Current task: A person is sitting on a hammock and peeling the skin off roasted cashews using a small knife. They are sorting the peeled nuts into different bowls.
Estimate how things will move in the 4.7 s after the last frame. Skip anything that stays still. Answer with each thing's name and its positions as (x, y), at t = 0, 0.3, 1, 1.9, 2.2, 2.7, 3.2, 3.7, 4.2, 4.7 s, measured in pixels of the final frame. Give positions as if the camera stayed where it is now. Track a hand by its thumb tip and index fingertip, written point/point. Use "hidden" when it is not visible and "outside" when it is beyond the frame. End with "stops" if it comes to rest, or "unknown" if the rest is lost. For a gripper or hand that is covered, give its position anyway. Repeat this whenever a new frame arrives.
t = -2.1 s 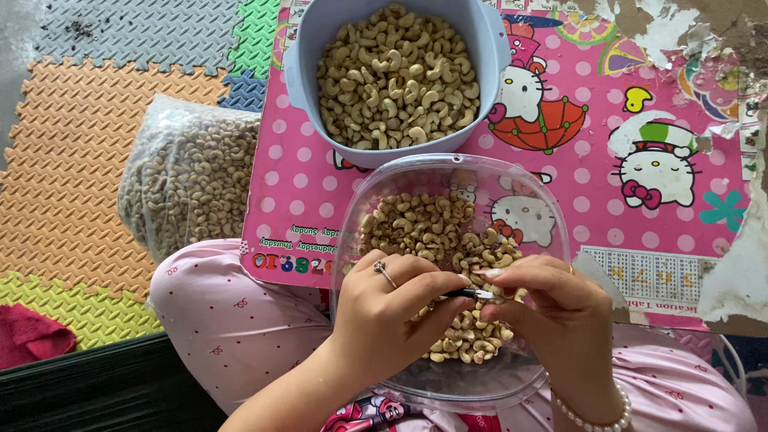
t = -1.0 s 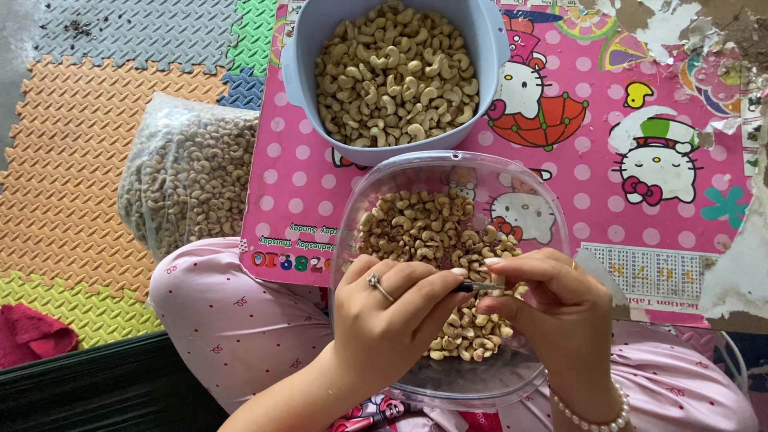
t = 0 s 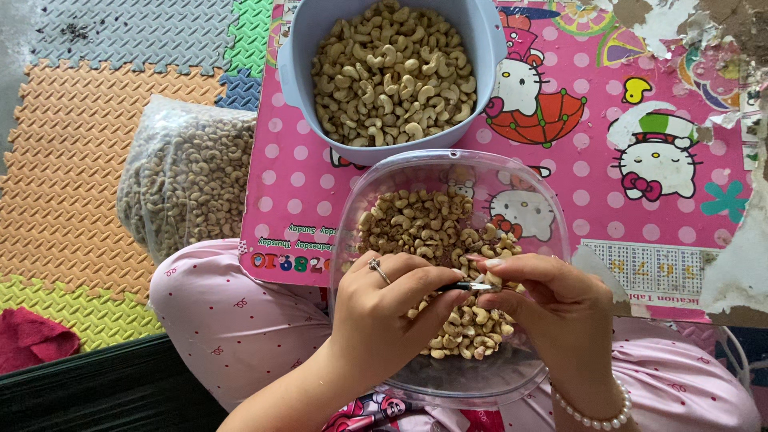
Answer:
small black-handled knife: (461, 287) (464, 285) (459, 281) (441, 272) (441, 276) (457, 298) (452, 285) (456, 292) (417, 265) (413, 262)
cashew nut: (493, 281) (492, 278) (491, 273) (542, 291) (536, 289) (501, 288) (492, 294) (496, 285) (457, 306) hidden
left hand: (463, 289)/(455, 278) (462, 286)/(453, 278) (460, 283)/(448, 272) (439, 278)/(434, 263) (438, 280)/(433, 268) (456, 299)/(450, 286) (451, 290)/(444, 276) (455, 296)/(446, 282) (418, 272)/(412, 260) (416, 270)/(412, 257)
right hand: (482, 303)/(495, 275) (481, 299)/(495, 267) (481, 298)/(490, 255) (576, 288)/(530, 285) (563, 299)/(537, 292) (502, 293)/(501, 289) (488, 297)/(493, 294) (497, 291)/(497, 285) (463, 320)/(458, 307) (487, 233)/(483, 218)

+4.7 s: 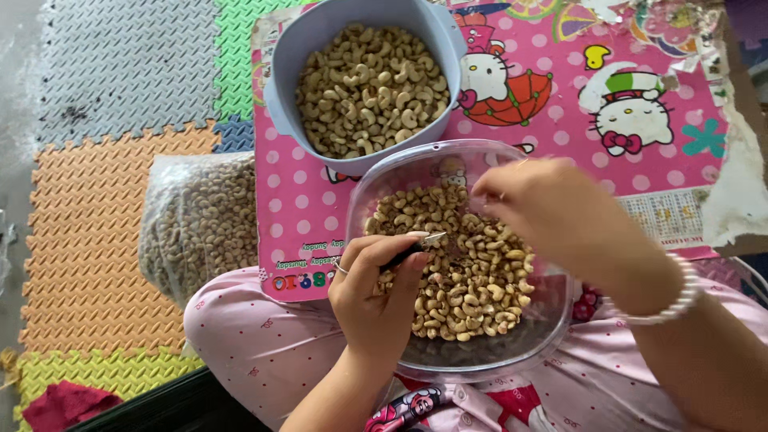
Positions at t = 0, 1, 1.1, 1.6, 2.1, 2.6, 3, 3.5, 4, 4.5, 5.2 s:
small black-handled knife: (416, 246) (415, 251) (415, 246) (422, 252) (453, 260) (470, 262) (472, 265) (474, 263) stops
cashew nut: hidden hidden hidden hidden (505, 241) (499, 248) (491, 252) stops
left hand: (420, 253)/(414, 242) (421, 254)/(415, 239) (423, 248)/(417, 238) (437, 250)/(426, 241) (460, 264)/(456, 251) (472, 266)/(467, 251) (477, 269)/(467, 257) (475, 269)/(467, 257) (473, 266)/(463, 256) (472, 265)/(461, 255) (467, 261)/(459, 253)
right hand: (480, 211)/(474, 199) (477, 231)/(467, 228) (470, 232)/(464, 227) (467, 234)/(460, 214) (504, 260)/(510, 251) (499, 264)/(498, 241) (490, 275)/(498, 237) stops

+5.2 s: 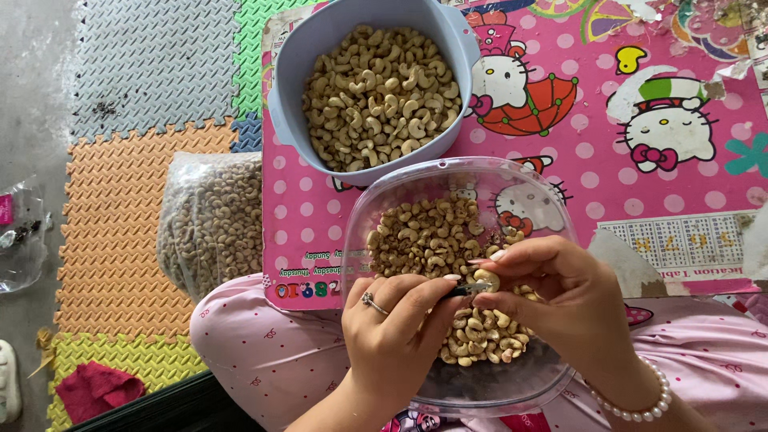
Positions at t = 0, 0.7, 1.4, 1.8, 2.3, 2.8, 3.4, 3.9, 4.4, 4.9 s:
small black-handled knife: (461, 289) (450, 282) (461, 287) (449, 283) (438, 277) (437, 280) (452, 291) (456, 289) (453, 287) (444, 285)
cashew nut: (488, 280) (489, 280) (485, 276) (486, 270) (497, 261) (512, 269) (506, 279) (494, 279) (492, 277) (491, 273)
left hand: (458, 292)/(450, 282) (448, 283)/(440, 277) (460, 291)/(450, 284) (448, 284)/(438, 276) (438, 283)/(428, 273) (440, 285)/(429, 275) (452, 293)/(446, 282) (453, 294)/(445, 282) (453, 291)/(443, 281) (445, 291)/(434, 279)
right hand: (485, 305)/(502, 265) (484, 307)/(506, 257) (483, 301)/(492, 252) (483, 294)/(484, 242) (506, 261)/(485, 249) (523, 282)/(507, 258) (504, 296)/(511, 268) (500, 296)/(495, 265) (497, 296)/(495, 249) (503, 278)/(487, 251)

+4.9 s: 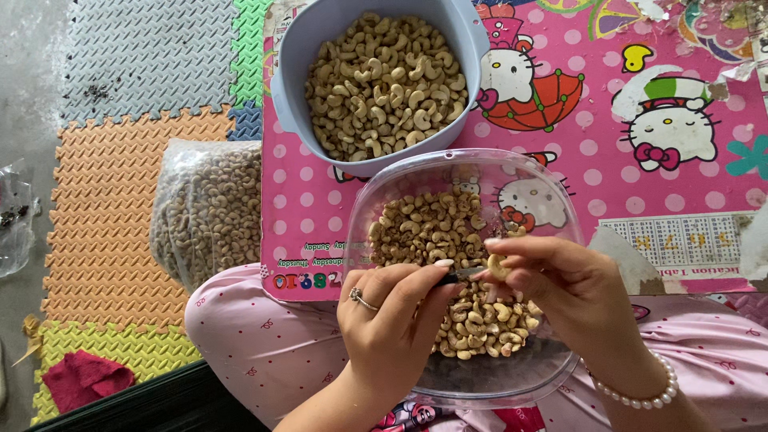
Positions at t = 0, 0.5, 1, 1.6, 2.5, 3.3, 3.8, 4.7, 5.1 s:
small black-handled knife: (451, 277) (465, 284) (458, 277) (463, 283) (447, 271) (419, 266) (425, 275) (431, 273) (468, 289)
cashew nut: hidden hidden hidden hidden hidden hidden hidden (463, 247) (490, 278)
left hand: (452, 283)/(442, 270) (462, 289)/(452, 278) (456, 282)/(448, 270) (462, 286)/(453, 276) (449, 276)/(439, 265) (423, 272)/(417, 260) (429, 282)/(426, 270) (435, 278)/(432, 266) (466, 294)/(460, 280)
right hand: (509, 272)/(493, 245) (514, 275)/(509, 266) (509, 285)/(513, 274) (513, 281)/(515, 271) (512, 279)/(513, 272) (502, 228)/(503, 232) (517, 251)/(510, 252) (466, 259)/(456, 237) (494, 291)/(486, 263)

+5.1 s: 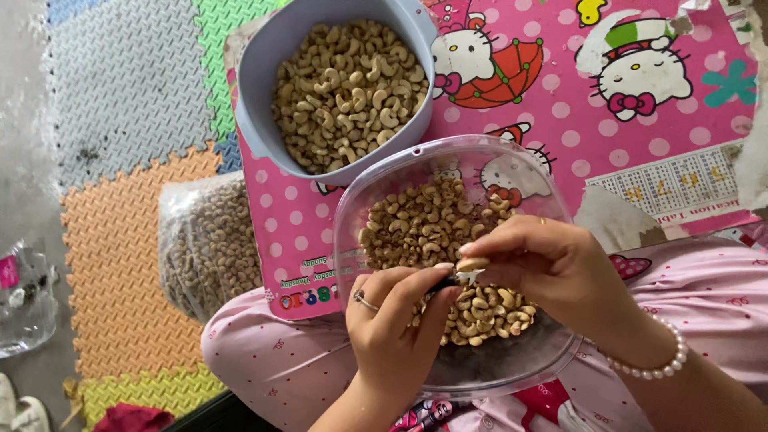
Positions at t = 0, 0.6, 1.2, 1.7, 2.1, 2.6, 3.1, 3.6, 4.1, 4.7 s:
small black-handled knife: (451, 280) (445, 278) (445, 276) (442, 272) (439, 274) (439, 273) (434, 265) (432, 270) (447, 276) (452, 273)
cashew nut: (473, 264) (483, 266) (483, 264) (482, 261) (486, 261) (485, 262) (484, 265) (491, 253) (484, 257) (482, 255)
left hand: (450, 285)/(441, 273) (449, 283)/(435, 270) (447, 280)/(433, 268) (443, 274)/(431, 266) (443, 278)/(429, 268) (443, 278)/(428, 265) (439, 269)/(423, 257) (435, 273)/(423, 265) (451, 280)/(437, 268) (451, 278)/(439, 270)
right hand: (480, 277)/(466, 251) (490, 283)/(489, 257) (491, 281)/(490, 255) (489, 276)/(488, 257) (489, 277)/(491, 252) (492, 276)/(493, 257) (489, 281)/(490, 257) (503, 252)/(491, 251) (486, 275)/(482, 237) (488, 279)/(487, 243)

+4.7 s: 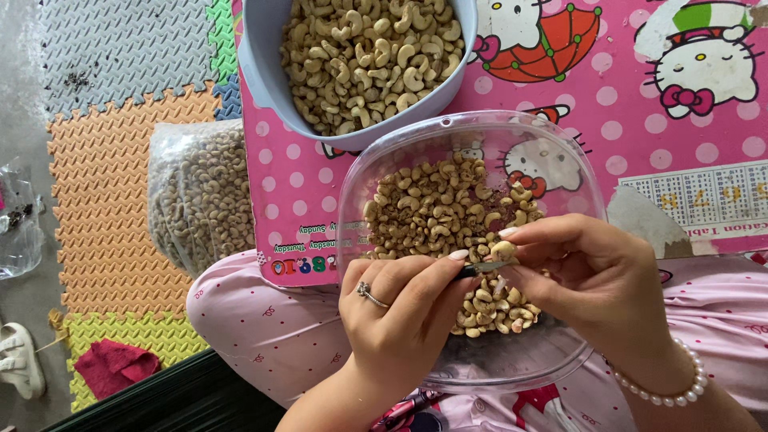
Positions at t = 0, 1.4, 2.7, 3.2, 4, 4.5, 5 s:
small black-handled knife: (470, 270) (465, 266) (459, 259) (466, 267) (451, 264) (451, 266) (445, 265)
cashew nut: (503, 251) (504, 251) (501, 258) (501, 256) (500, 240) (500, 257) (521, 254)
left hand: (469, 275)/(457, 264) (466, 270)/(454, 259) (458, 263)/(449, 250) (465, 270)/(454, 259) (451, 270)/(446, 255) stops
right hand: (505, 277)/(511, 238) (505, 287)/(512, 248) (510, 285)/(507, 250) (507, 285)/(507, 249) (510, 258)/(489, 215) (528, 249)/(515, 229) (525, 264)/(525, 248)

